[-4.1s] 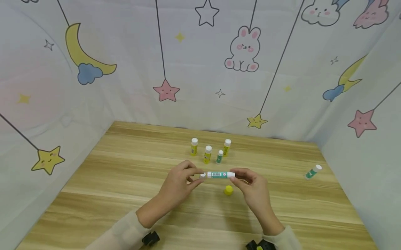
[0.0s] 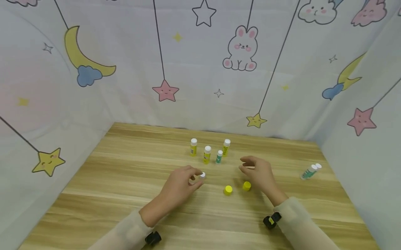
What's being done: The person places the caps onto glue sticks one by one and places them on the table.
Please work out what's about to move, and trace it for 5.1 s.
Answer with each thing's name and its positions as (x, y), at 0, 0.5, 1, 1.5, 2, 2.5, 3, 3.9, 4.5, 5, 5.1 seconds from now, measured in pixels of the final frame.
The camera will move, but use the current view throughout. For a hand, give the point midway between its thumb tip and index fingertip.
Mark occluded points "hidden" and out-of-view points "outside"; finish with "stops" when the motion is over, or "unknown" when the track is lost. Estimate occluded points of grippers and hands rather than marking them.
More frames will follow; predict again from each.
green glue stick: (219, 157) (219, 157) (219, 158) (219, 158) (222, 161) (228, 165) (232, 168) (234, 172) stops
right hand: (236, 162) (219, 158) (215, 157) (216, 156) (217, 158) (223, 161) (226, 166) (229, 172) stops

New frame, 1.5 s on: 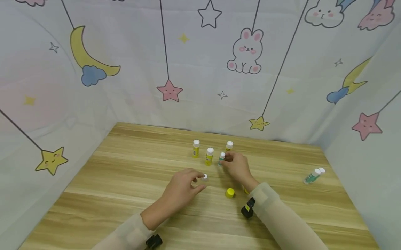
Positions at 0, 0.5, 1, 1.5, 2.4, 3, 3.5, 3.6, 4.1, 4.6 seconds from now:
green glue stick: (222, 160) (224, 163) (231, 167) (235, 170) (237, 174) (238, 176) (237, 175) (236, 175) (234, 175) (232, 177)
right hand: (218, 158) (220, 160) (225, 163) (229, 168) (231, 174) (232, 176) (230, 176) (230, 175) (228, 175) (226, 176)

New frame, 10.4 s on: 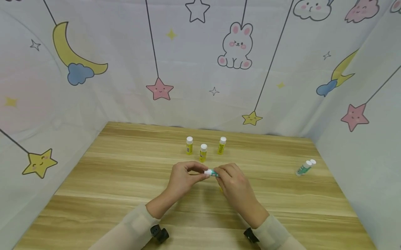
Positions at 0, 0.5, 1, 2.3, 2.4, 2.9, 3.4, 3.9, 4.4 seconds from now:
green glue stick: (216, 174) (212, 175) (213, 174) (268, 168) (271, 168) (291, 170) (300, 173) stops
small white cap: (208, 172) (208, 173) (210, 172) (263, 163) (268, 164) (292, 166) (303, 168) stops
left hand: (205, 171) (206, 172) (205, 172) (197, 171) (196, 171) (194, 167) (190, 158) (186, 152) (185, 150)
right hand: (211, 173) (206, 173) (207, 173) (259, 163) (263, 164) (284, 165) (295, 167) stops

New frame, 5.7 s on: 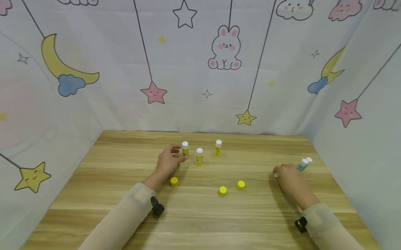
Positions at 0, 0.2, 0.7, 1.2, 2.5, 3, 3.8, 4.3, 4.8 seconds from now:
small white cap: (276, 175) (284, 169) (299, 166) stops
yellow glue stick: (185, 150) (185, 150) (185, 150) (185, 150) (185, 150) (185, 150) (182, 151) (181, 157) (179, 164)
left hand: (181, 151) (182, 151) (183, 151) (183, 150) (184, 150) (183, 149) (181, 152) (180, 158) (179, 165)
right hand: (270, 172) (278, 168) (292, 165) (292, 164) (298, 168) (295, 170) (282, 169) (266, 169) (249, 171)

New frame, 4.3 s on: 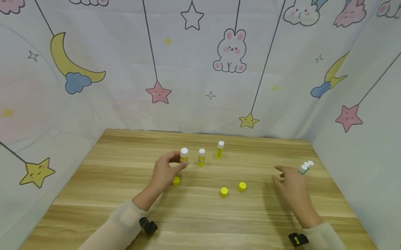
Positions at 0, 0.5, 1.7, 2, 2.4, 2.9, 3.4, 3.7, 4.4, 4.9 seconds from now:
yellow glue stick: (184, 157) (182, 164) (183, 168) (183, 168) (183, 168) (185, 168) (186, 171) (186, 172) (191, 173) (192, 173)
yellow cap: (242, 187) (242, 187) (242, 186) (242, 186) (242, 185) (242, 182) (239, 178) (236, 177) (233, 175) (231, 175)
left hand: (184, 158) (182, 165) (183, 169) (183, 169) (183, 168) (185, 169) (186, 171) (187, 171) stops
right hand: (269, 171) (251, 172) (236, 184) (235, 185) (235, 184) (235, 180) (234, 177) (231, 176) (229, 176) (227, 175)

